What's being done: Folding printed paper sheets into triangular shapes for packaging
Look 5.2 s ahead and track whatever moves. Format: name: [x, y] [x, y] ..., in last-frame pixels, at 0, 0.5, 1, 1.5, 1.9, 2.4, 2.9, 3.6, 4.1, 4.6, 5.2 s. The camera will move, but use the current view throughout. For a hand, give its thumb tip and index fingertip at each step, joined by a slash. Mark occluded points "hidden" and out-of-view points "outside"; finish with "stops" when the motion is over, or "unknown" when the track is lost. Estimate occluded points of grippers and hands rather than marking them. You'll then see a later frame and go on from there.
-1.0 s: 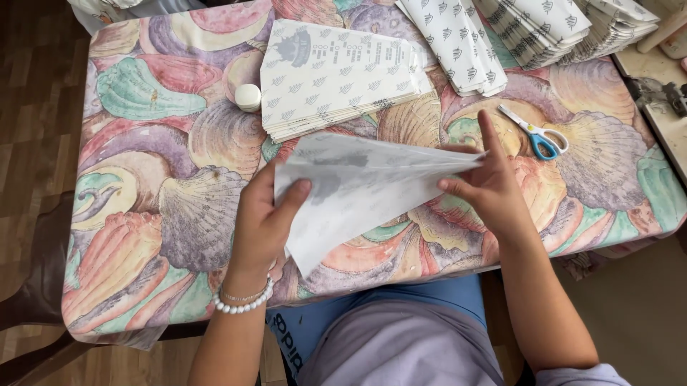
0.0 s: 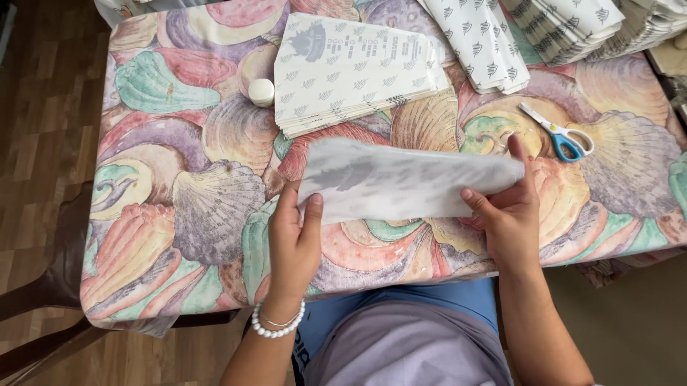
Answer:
white printed paper sheet: [399, 182] [397, 174] [388, 174] [395, 175] [398, 167] [398, 172] [375, 180] [396, 222] stops
left hand: [314, 195]/[317, 178] [312, 194]/[315, 183] [324, 190]/[323, 178] [323, 197]/[317, 184] [310, 198]/[312, 187] [312, 196]/[312, 185] [313, 202]/[312, 194] [327, 172]/[332, 168] [322, 173]/[326, 167] [323, 176]/[322, 180] [328, 183]/[327, 190]
right hand: [466, 189]/[523, 134] [469, 186]/[524, 138] [470, 191]/[506, 144] [465, 187]/[510, 143] [466, 189]/[499, 149] [456, 189]/[510, 146] [415, 140]/[411, 142] [378, 167]/[377, 161] [378, 167]/[377, 166] [377, 171]/[378, 169] [384, 178]/[388, 183]

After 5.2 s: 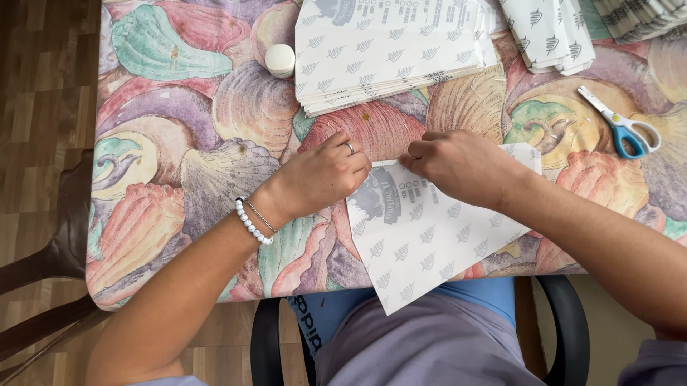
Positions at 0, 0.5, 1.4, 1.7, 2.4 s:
white printed paper sheet: [432, 220] [432, 219] [447, 216] [448, 220] [449, 222]
left hand: [356, 168]/[355, 175] [358, 169]/[355, 174] [373, 198]/[386, 162] stops
right hand: [421, 166]/[425, 171] [416, 169]/[401, 167] [494, 148]/[481, 152] [505, 165]/[486, 164] [514, 162]/[443, 150]

